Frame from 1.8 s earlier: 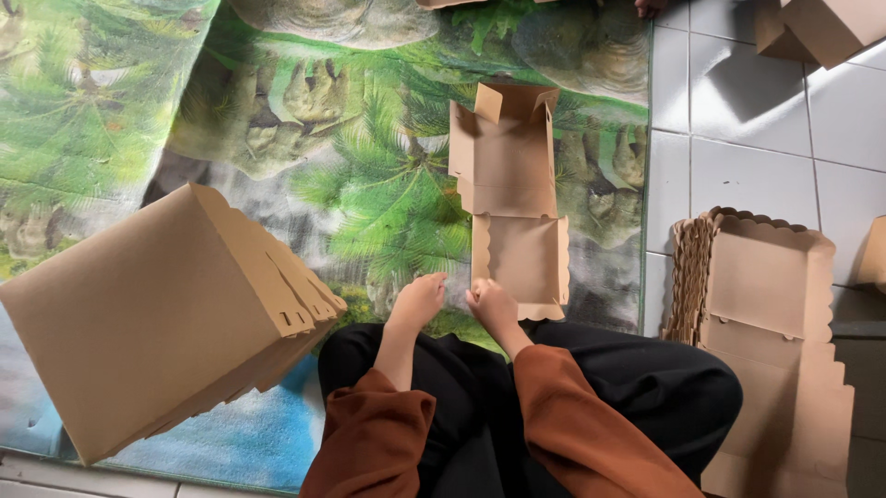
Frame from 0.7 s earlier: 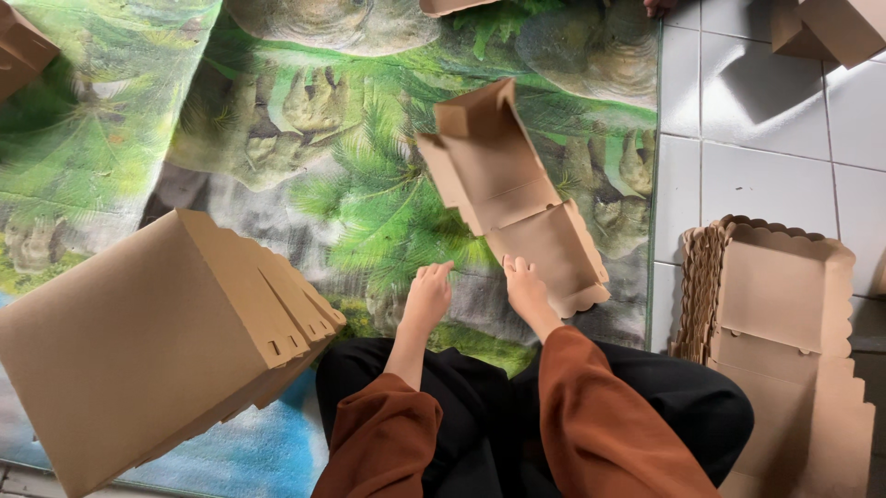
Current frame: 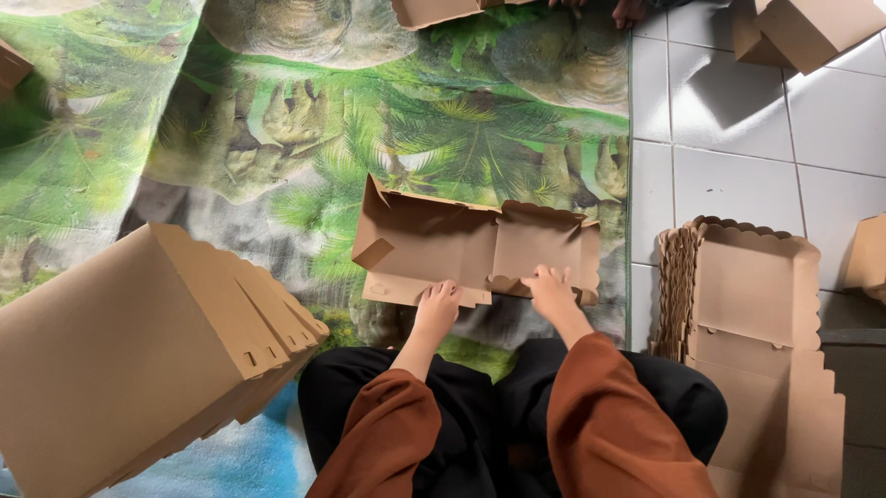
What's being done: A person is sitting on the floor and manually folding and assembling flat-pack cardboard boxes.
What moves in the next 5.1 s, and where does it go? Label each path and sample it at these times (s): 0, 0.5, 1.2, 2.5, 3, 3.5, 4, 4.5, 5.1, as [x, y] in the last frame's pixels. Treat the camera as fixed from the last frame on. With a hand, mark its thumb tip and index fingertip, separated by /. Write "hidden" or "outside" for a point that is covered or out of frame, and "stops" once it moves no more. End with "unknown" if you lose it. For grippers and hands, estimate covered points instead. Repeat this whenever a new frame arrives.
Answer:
brown cardboard box with scalloped lid: [478, 249] [483, 261] [483, 262] [483, 264] [491, 259] [509, 252] stops
left hand: [455, 309]/[454, 295] [467, 315]/[474, 287] [474, 317]/[485, 299] [478, 321]/[484, 299] [471, 326]/[476, 301] [454, 318]/[459, 317] [458, 309]/[454, 300] [475, 310]/[476, 293] [483, 324]/[486, 300]
right hand: [535, 297]/[522, 283] [500, 293]/[504, 297] [497, 322]/[490, 304] [502, 320]/[489, 299] [514, 315]/[505, 293] [537, 302]/[534, 276] [513, 317]/[507, 280] [504, 327]/[497, 285] [502, 328]/[493, 296]

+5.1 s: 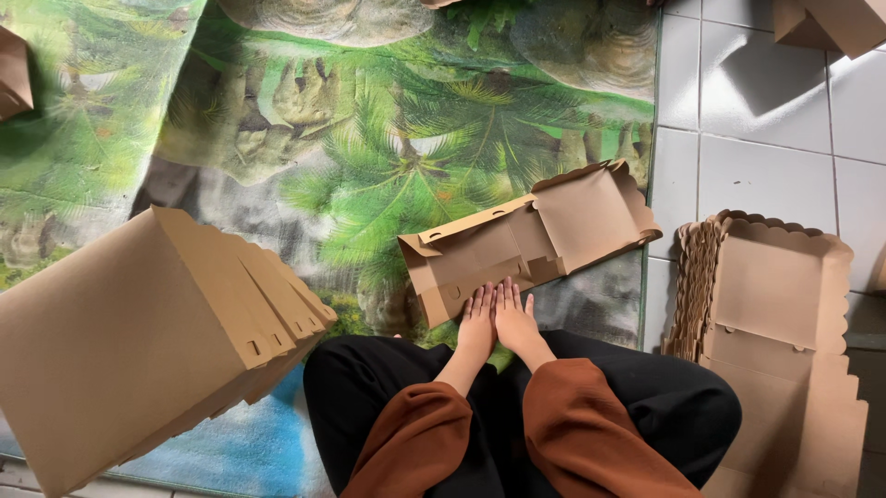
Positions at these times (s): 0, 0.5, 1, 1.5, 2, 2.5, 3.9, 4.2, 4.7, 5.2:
brown cardboard box with scalloped lid: [521, 242] [520, 243] [518, 241] [516, 240] [516, 242] [518, 243] [495, 226] [493, 227] [492, 228] [500, 220]
left hand: [489, 314]/[493, 290] [487, 320]/[488, 295] [463, 330]/[464, 304] [460, 330]/[458, 306] [460, 335]/[459, 308] [460, 311]/[462, 305] [438, 290]/[436, 284] [444, 297]/[433, 294] [446, 304]/[441, 305] [460, 310]/[454, 309]
right hand: [508, 320]/[501, 286] [511, 325]/[500, 291] [512, 317]/[502, 284] [514, 317]/[513, 282] [507, 312]/[503, 293] [487, 340]/[479, 306] [544, 314]/[550, 266] [540, 296]/[551, 273] [445, 345]/[465, 349] [484, 310]/[488, 312]

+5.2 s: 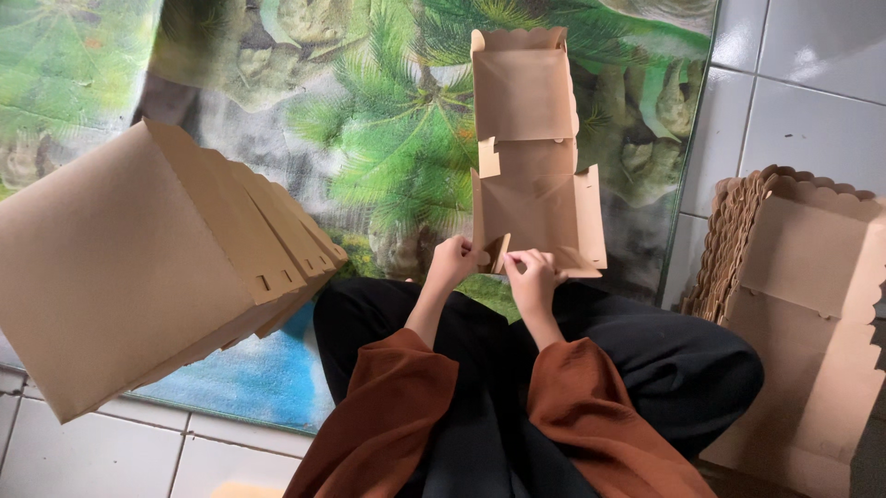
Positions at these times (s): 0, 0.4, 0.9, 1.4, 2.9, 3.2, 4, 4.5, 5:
left hand: [480, 255]/[473, 254] [491, 254]/[485, 251] [499, 263]/[486, 254] [502, 264]/[486, 255] [499, 262]/[483, 254] [498, 262]/[486, 256] [494, 255]/[481, 245] [497, 257]/[489, 247] [493, 240]/[485, 243]
right hand: [505, 257]/[509, 259] [503, 258]/[508, 254] [511, 266]/[511, 260] [508, 265]/[508, 257] [504, 257]/[502, 249] [498, 262]/[494, 248] [501, 258]/[496, 243] [515, 264]/[499, 248] [499, 260]/[502, 241]

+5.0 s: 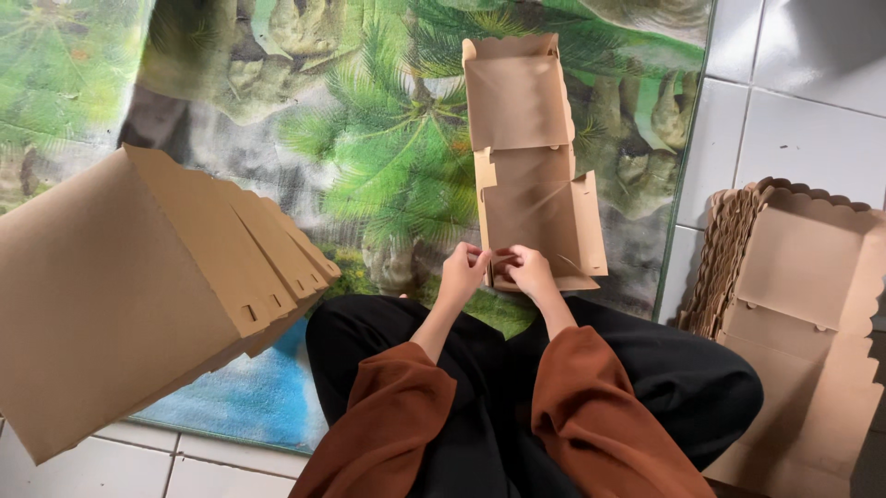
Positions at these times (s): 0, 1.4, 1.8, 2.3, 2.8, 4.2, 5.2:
brown cardboard box with scalloped lid: [527, 167] [495, 171] stops
left hand: [487, 251]/[479, 255] [456, 269]/[421, 253] [539, 272]/[524, 274] [527, 263]/[524, 271] [529, 257]/[523, 268] [541, 268]/[537, 265] [543, 266]/[535, 267]
right hand: [493, 271]/[497, 251] [534, 269]/[560, 252] [531, 265]/[554, 251] [547, 267]/[560, 257] [539, 271]/[552, 259] stops

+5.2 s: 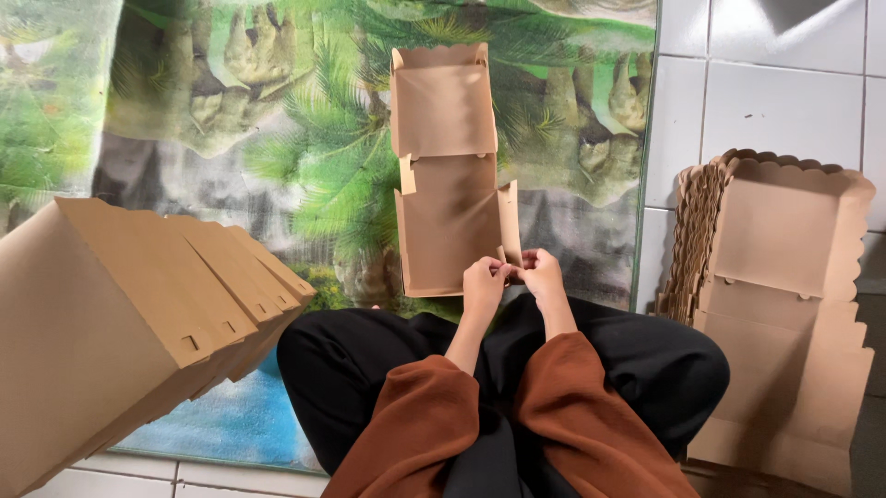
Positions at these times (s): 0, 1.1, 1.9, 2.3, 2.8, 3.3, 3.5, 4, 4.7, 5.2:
left hand: [510, 267]/[503, 269] [496, 276]/[494, 269] [494, 278]/[495, 273] [496, 276]/[497, 272] [503, 273]/[502, 271] [497, 272]/[500, 268] [499, 271]/[498, 267] [502, 272]/[505, 268] [436, 244]/[437, 238] [407, 223]/[398, 226]
right hand: [503, 269]/[517, 256] [498, 269]/[514, 258] [497, 268]/[513, 258] [501, 267]/[515, 259] [505, 266]/[517, 259] [497, 270]/[514, 277] [504, 275]/[515, 280] [502, 270]/[522, 268] [524, 271]/[529, 275] [427, 177]/[433, 178]

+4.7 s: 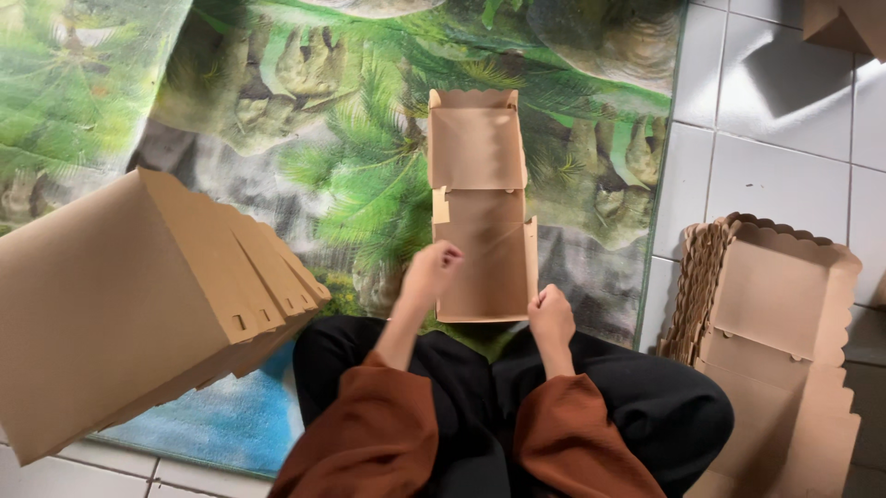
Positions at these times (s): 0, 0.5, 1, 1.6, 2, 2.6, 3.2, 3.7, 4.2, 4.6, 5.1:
left hand: [460, 263]/[460, 258] [431, 241]/[421, 243] [423, 237]/[425, 234] [426, 232]/[431, 229] [428, 230]/[432, 226] [435, 229]/[433, 232] [437, 235]/[433, 240] [427, 226]/[421, 229] stops
right hand: [536, 300]/[541, 305] [456, 200]/[461, 202] [442, 192]/[446, 190] [440, 219]/[446, 217] [444, 219]/[446, 213] [440, 226]/[442, 222] [434, 224]/[437, 222] [440, 220]/[442, 222] [444, 232]/[446, 222] [441, 227]/[443, 220] [436, 231]/[437, 220]

